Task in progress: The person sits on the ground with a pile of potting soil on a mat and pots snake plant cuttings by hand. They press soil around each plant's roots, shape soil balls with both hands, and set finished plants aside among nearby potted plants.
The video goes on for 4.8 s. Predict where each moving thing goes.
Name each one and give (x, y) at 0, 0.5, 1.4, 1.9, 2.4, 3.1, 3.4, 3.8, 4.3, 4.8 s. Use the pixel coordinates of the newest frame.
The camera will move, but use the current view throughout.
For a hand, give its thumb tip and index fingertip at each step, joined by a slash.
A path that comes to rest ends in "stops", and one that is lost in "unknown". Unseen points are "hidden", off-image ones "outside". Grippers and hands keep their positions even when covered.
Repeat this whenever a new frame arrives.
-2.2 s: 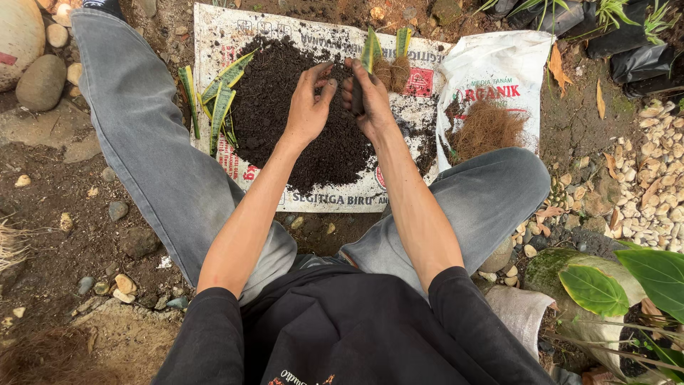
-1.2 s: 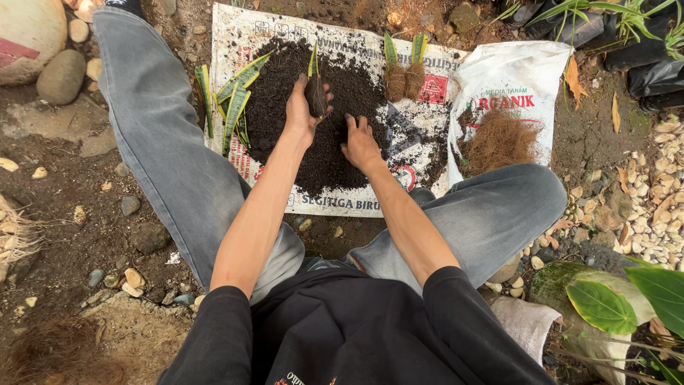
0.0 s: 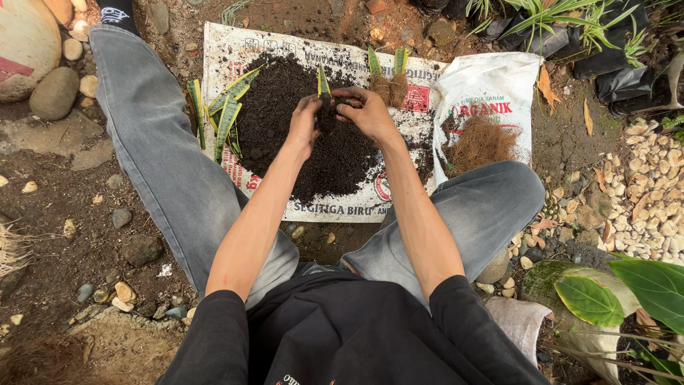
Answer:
snake plant cutting with dark soil ball: (325, 106) (317, 106) (319, 104) (344, 108) (345, 105) (362, 98) (359, 98) (359, 100) (361, 100) (361, 94)
left hand: (319, 101)/(323, 94) (312, 93)/(321, 94) (328, 97)/(330, 101) (332, 98)/(337, 105) (350, 109)/(330, 91) (357, 111)/(340, 104) (354, 113)/(355, 115) (354, 112)/(357, 122) (348, 105)/(324, 77) (336, 94)/(320, 72)
right hand: (337, 109)/(333, 93) (335, 108)/(332, 97) (337, 83)/(340, 85) (338, 91)/(329, 90) (338, 96)/(325, 92) (361, 83)/(345, 96) (362, 84)/(343, 98) (358, 84)/(335, 88) (349, 95)/(343, 81) (368, 78)/(351, 89)

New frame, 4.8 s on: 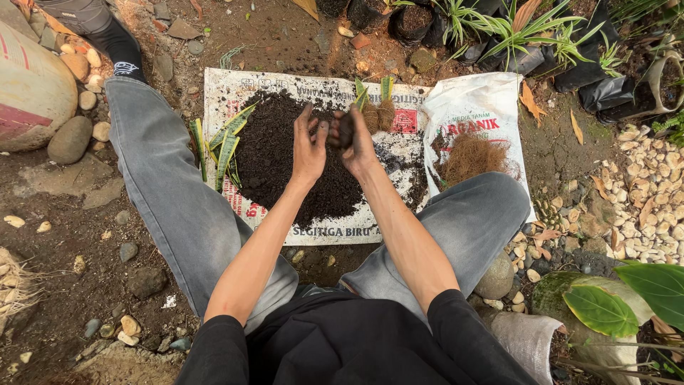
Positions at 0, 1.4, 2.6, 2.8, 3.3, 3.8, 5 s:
snake plant cutting with dark soil ball: (348, 121) (346, 130) (275, 123) (275, 124) (284, 124) (311, 139) (311, 137)
left hand: (325, 122)/(309, 103) (325, 128)/(322, 113) (269, 112)/(277, 114) (265, 115)/(275, 114) (275, 116)/(286, 115) (305, 128)/(314, 130) (302, 126)/(317, 128)
right hand: (354, 106)/(339, 117) (345, 111)/(338, 119) (315, 154)/(322, 147) (314, 181)/(317, 150) (320, 156)/(322, 150) (330, 119)/(328, 114) (313, 131)/(312, 124)

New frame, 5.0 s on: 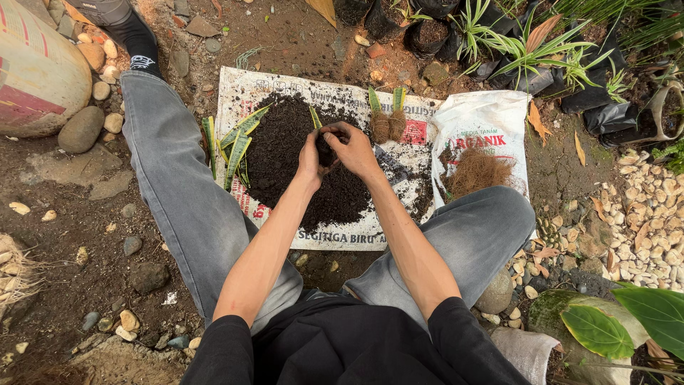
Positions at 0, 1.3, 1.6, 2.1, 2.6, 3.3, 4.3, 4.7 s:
snake plant cutting with dark soil ball: (323, 142) (344, 141) (355, 142) (360, 140) (363, 140) (360, 140) (369, 136) (355, 128)
left hand: (314, 131)/(328, 134) (337, 136)/(340, 134) (353, 144)/(352, 135) (359, 146)/(341, 120) (366, 165)/(353, 121) (366, 165)/(352, 129) (363, 159)/(338, 119) (337, 134)/(329, 120)
right hand: (327, 136)/(325, 129) (345, 120)/(337, 121) (350, 118)/(336, 123) (354, 121)/(351, 132) (356, 122)/(344, 119) (352, 121)/(342, 119) (361, 121)/(356, 110) (358, 116)/(353, 110)

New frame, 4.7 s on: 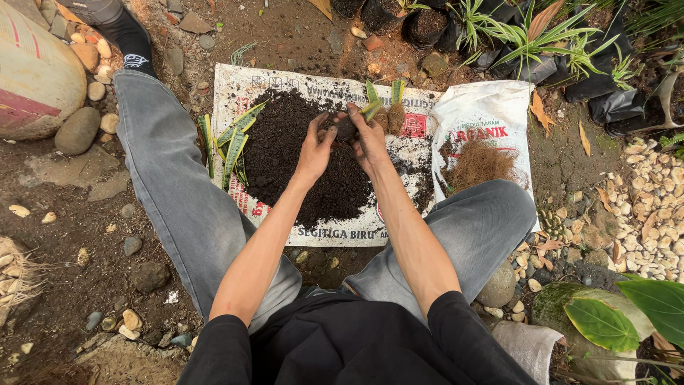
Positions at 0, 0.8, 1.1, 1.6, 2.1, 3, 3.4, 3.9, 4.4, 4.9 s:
snake plant cutting with dark soil ball: (353, 123) (360, 132) (342, 129) (350, 133) (343, 134) (304, 134) (307, 135) (311, 135) (315, 134) (323, 134)
left hand: (334, 129)/(326, 115) (349, 139)/(334, 119) (335, 130)/(326, 120) (336, 128)/(329, 119) (333, 128)/(335, 123) (305, 123)/(304, 122) (308, 126)/(309, 123) (301, 121)/(314, 123) (297, 119)/(322, 120) (302, 118)/(332, 120)
right hand: (354, 110)/(350, 105) (354, 113)/(351, 107) (340, 121)/(340, 105) (345, 119)/(340, 123) (343, 116)/(335, 127) (326, 178)/(334, 149) (331, 181)/(327, 161) (334, 137)/(330, 138) (359, 112)/(345, 114) (353, 113)/(341, 114)

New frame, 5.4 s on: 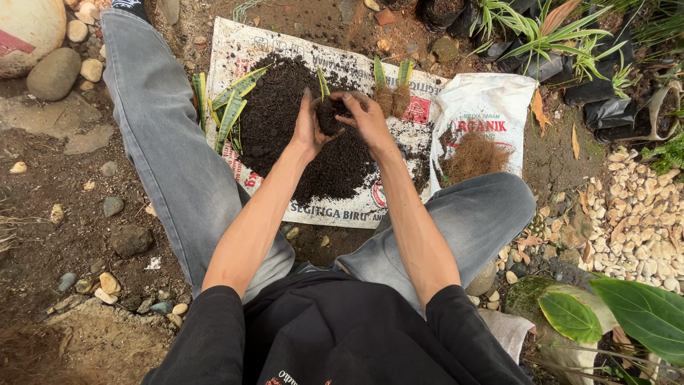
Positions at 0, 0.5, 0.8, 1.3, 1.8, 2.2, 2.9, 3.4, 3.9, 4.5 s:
snake plant cutting with dark soil ball: (326, 110) (320, 112) (327, 109) (356, 110) (357, 110) (354, 110) (339, 107) (357, 106) (338, 103) (355, 112)
left hand: (306, 90)/(331, 98) (326, 93)/(328, 102) (339, 101)/(339, 111) (354, 105)/(354, 109) (314, 99)/(343, 96) (323, 104)/(350, 105) (306, 99)/(339, 95) (315, 98)/(351, 97) (309, 101)/(335, 105) (316, 98)/(343, 106)
right hand: (345, 94)/(333, 97) (355, 88)/(340, 90) (368, 85)/(344, 90) (372, 94)/(343, 91) (344, 94)/(339, 108) (340, 97)/(341, 113) (318, 109)/(333, 104) (344, 95)/(344, 101) (331, 102)/(330, 95) (344, 94)/(339, 106)

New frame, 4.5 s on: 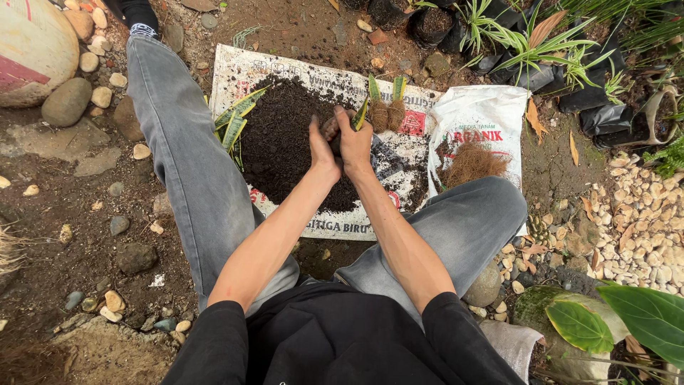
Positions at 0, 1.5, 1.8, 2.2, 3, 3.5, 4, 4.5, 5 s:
snake plant cutting with dark soil ball: (351, 127) (346, 123) (329, 121) (334, 123) (345, 124) (351, 122) stops
left hand: (313, 115)/(340, 121) (313, 123)/(342, 125) (295, 117)/(327, 116) (300, 118)/(328, 115) (312, 122)/(338, 125) (348, 117)/(347, 105) (356, 123)/(352, 111) (352, 122)/(348, 105) (352, 125)/(342, 99)
right hand: (339, 110)/(335, 122) (330, 117)/(340, 107) (317, 120)/(319, 105) (319, 121)/(320, 118) (333, 114)/(332, 106) (364, 94)/(339, 110) (367, 99)/(336, 107) (362, 102)/(341, 110) (361, 105)/(342, 101)

